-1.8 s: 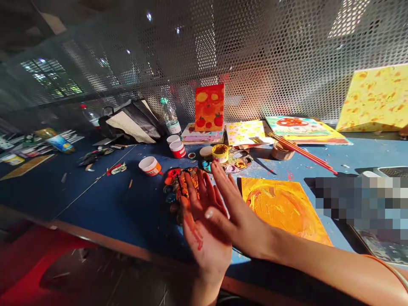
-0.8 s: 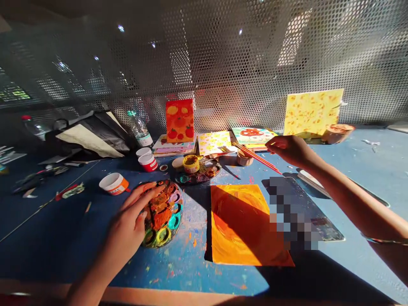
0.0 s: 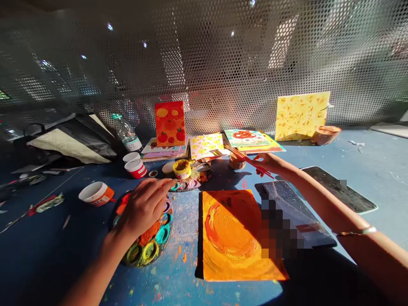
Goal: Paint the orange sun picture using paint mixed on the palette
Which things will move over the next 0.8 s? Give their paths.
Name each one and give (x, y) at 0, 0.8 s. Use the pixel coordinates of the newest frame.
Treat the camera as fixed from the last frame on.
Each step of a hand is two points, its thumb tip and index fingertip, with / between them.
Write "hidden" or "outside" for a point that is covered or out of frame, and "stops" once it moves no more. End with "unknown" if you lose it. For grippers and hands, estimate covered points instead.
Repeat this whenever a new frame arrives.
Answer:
bunch of red paintbrushes: (251, 162) (248, 153)
right hand: (245, 162)/(254, 166) (268, 160)/(272, 167)

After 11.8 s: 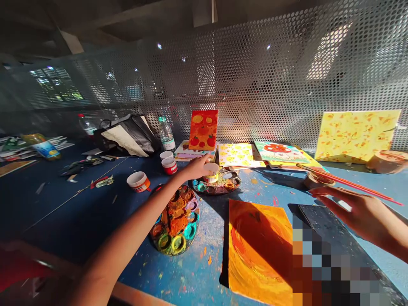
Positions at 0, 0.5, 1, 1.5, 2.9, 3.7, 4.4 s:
yellow paint jar: (212, 177) (210, 173) (204, 166) (198, 173) (198, 179) stops
left hand: (214, 174)/(215, 159) (212, 178)/(208, 153) (209, 186)/(199, 158) (207, 187)/(207, 165) (208, 185)/(209, 179) (205, 189)/(195, 165) (202, 190)/(195, 170)
right hand: (309, 191)/(297, 194) (215, 179)/(205, 167) (203, 177)/(200, 157) (211, 183)/(189, 161) (208, 180)/(192, 163) (193, 154)/(201, 181) (189, 156)/(197, 173)

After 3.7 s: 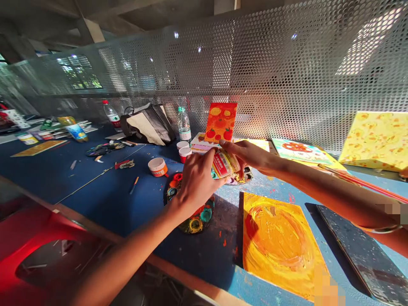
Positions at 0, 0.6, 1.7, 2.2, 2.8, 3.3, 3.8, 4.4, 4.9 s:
yellow paint jar: (224, 165) (220, 165) (168, 139) (168, 146) (167, 155) stops
round pale jar lid: (231, 161) (227, 162) (170, 133) (168, 141) (167, 150) hidden hidden hidden hidden
orange paint jar with white lid: (158, 167) (158, 167) (158, 167) (158, 167) (156, 151) (164, 145) stops
red paint jar with white lid: (186, 155) (186, 155) (186, 155) (186, 155) (186, 155) (186, 155) (185, 158) (161, 130) (161, 136)
left hand: (224, 176)/(217, 152) (222, 177)/(215, 157) (179, 142)/(169, 131) unknown
right hand: (220, 140)/(222, 168) (214, 142)/(217, 161) (196, 132)/(205, 122) (253, 149)/(256, 140) (270, 161)/(271, 146) (261, 169)/(261, 154) (260, 177)/(258, 159) (263, 177)/(260, 161) (200, 154)/(199, 146)

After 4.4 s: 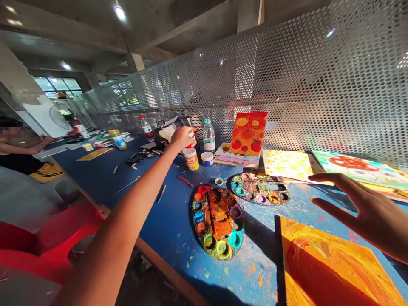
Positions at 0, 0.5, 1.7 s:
blue paint jar with white lid: (207, 158) (207, 158) (187, 134)
left hand: (193, 142)/(196, 133) (196, 149)/(185, 137) (199, 164)/(190, 153)
right hand: (316, 203)/(308, 181) (228, 165)/(227, 156) (183, 134)/(185, 127)

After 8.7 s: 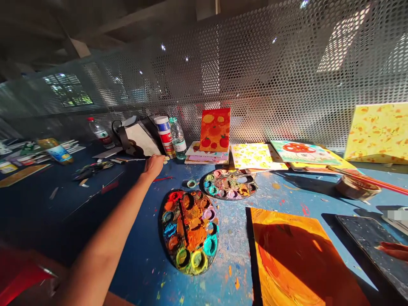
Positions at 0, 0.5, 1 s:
crumpled paint-stained wrapper: (164, 159) (165, 173) (160, 162)
left hand: (169, 162)/(167, 158) (167, 173)/(170, 173) (159, 162)/(161, 156)

